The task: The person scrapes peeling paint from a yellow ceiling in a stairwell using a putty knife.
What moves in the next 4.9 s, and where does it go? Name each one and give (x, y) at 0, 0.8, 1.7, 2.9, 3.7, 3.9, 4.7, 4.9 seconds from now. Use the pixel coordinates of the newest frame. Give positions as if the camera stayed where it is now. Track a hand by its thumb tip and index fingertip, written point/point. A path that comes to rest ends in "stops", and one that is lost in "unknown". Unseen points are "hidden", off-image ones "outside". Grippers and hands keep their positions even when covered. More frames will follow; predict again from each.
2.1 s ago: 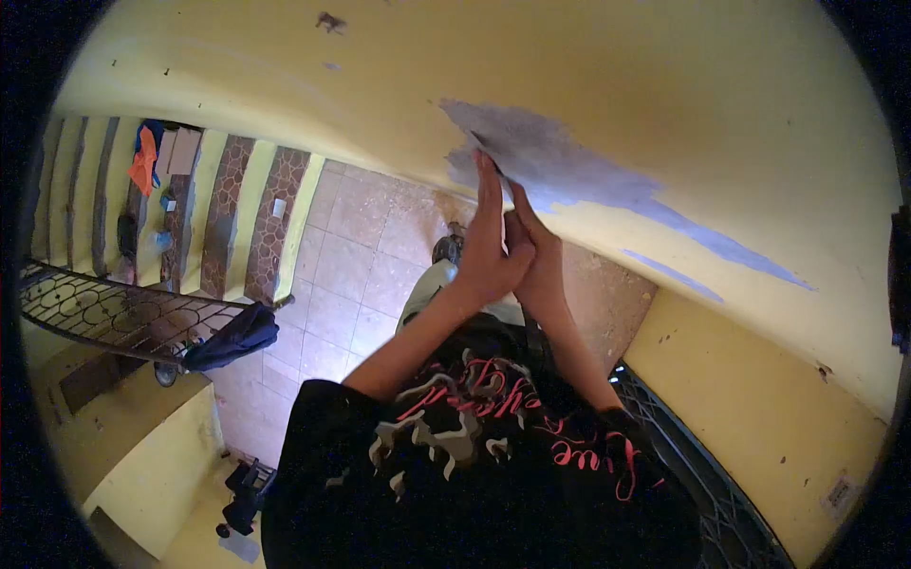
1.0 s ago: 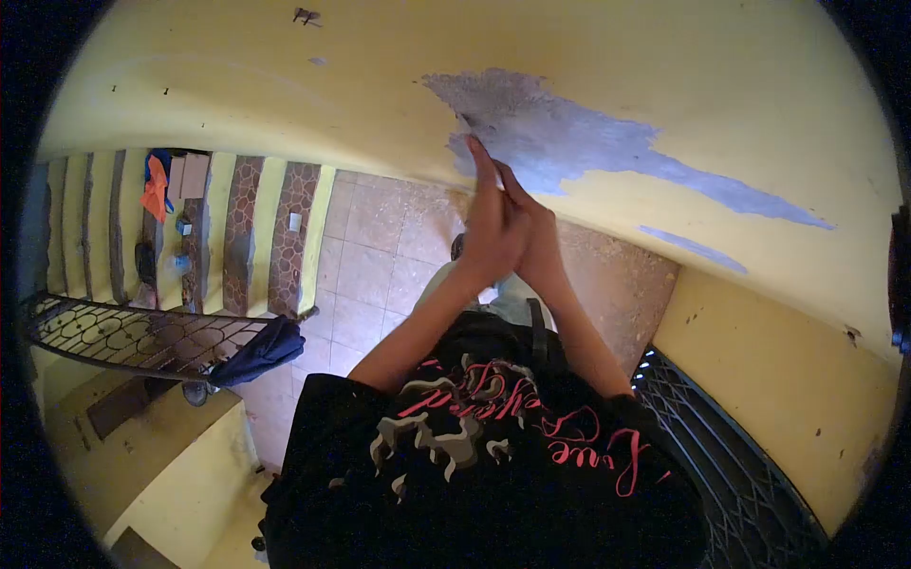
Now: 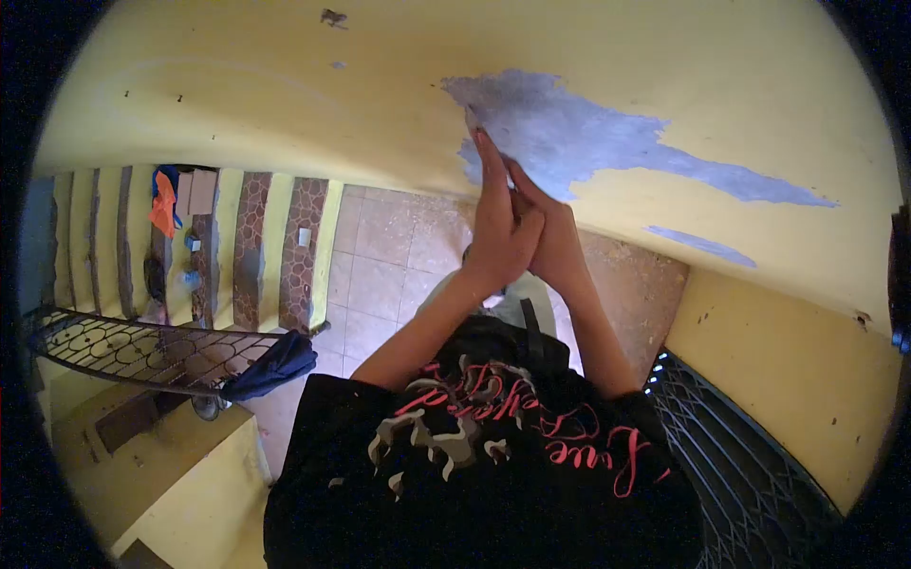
metal putty knife: (500, 154) (510, 150) (494, 136) (493, 143) (507, 155) (498, 149) (503, 159) (490, 159)
left hand: (525, 213)/(479, 138) (533, 212)/(480, 131) (527, 214)/(477, 120) (524, 222)/(473, 130) (538, 217)/(490, 146) (534, 204)/(485, 143) (524, 202)/(475, 140) (518, 201)/(465, 143)
right hand: (519, 213)/(517, 165) (518, 204)/(515, 149) (510, 202)/(505, 137) (511, 213)/(504, 147) (519, 217)/(512, 154) (519, 212)/(511, 151) (514, 200)/(503, 153) (511, 202)/(498, 156)

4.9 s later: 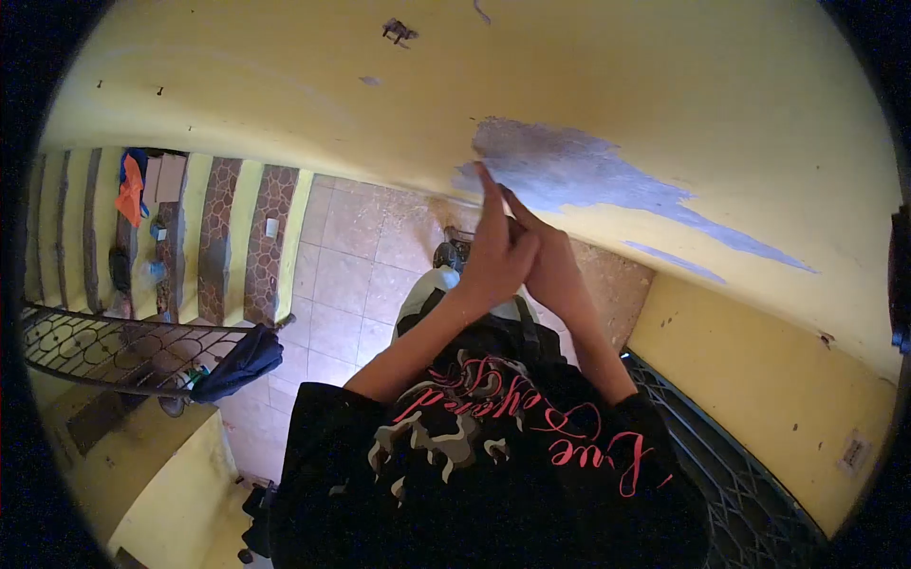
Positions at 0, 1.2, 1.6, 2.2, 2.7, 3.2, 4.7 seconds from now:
right hand: (517, 232)/(509, 184) (519, 235)/(514, 187) (524, 235)/(520, 186) (513, 238)/(510, 194) (500, 234)/(502, 186) (500, 237)/(503, 193) (484, 237)/(487, 201)

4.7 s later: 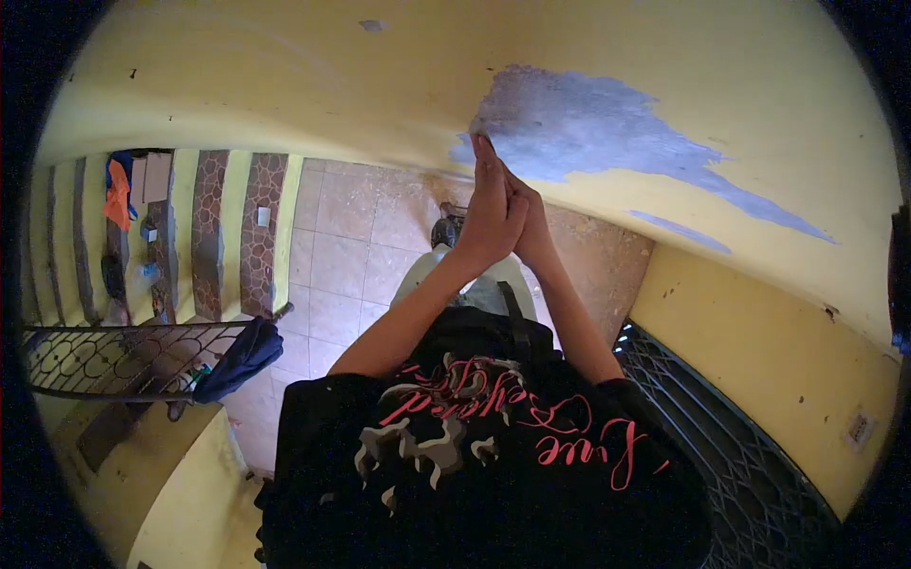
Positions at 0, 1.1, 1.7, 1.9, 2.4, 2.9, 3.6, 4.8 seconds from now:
metal putty knife: (498, 159) (507, 171) (520, 155) (532, 157) (514, 147) (531, 150) (541, 138) (564, 152)
left hand: (518, 197)/(482, 142) (533, 217)/(492, 157) (552, 185)/(502, 137) (553, 182)/(506, 137) (540, 171)/(485, 127) (566, 196)/(511, 133) (576, 190)/(514, 121) (594, 211)/(526, 119)
right hand: (491, 207)/(492, 169) (524, 211)/(515, 202) (543, 184)/(543, 193) (544, 183)/(545, 185) (540, 178)/(539, 181) (557, 179)/(556, 183) (565, 180)/(566, 185) (579, 188)/(578, 189)

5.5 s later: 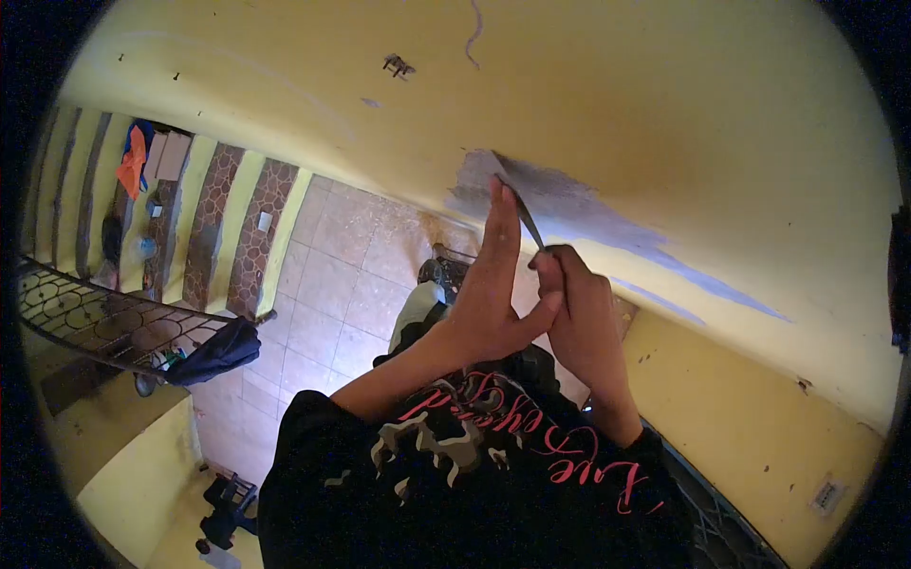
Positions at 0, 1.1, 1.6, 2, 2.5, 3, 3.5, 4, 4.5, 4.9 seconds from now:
metal putty knife: (531, 225) (540, 225) (534, 211) (540, 221) (536, 214) (528, 232) (492, 218) (505, 212) (502, 203) (512, 217)
right hand: (543, 257)/(540, 256) (545, 262)/(546, 266) (545, 257)/(550, 260) (547, 261)/(551, 263) (540, 255)/(544, 263) (538, 266)/(536, 278) (504, 242)/(510, 255) (518, 236)/(524, 252) (523, 241)/(528, 254) (521, 244)/(524, 255)

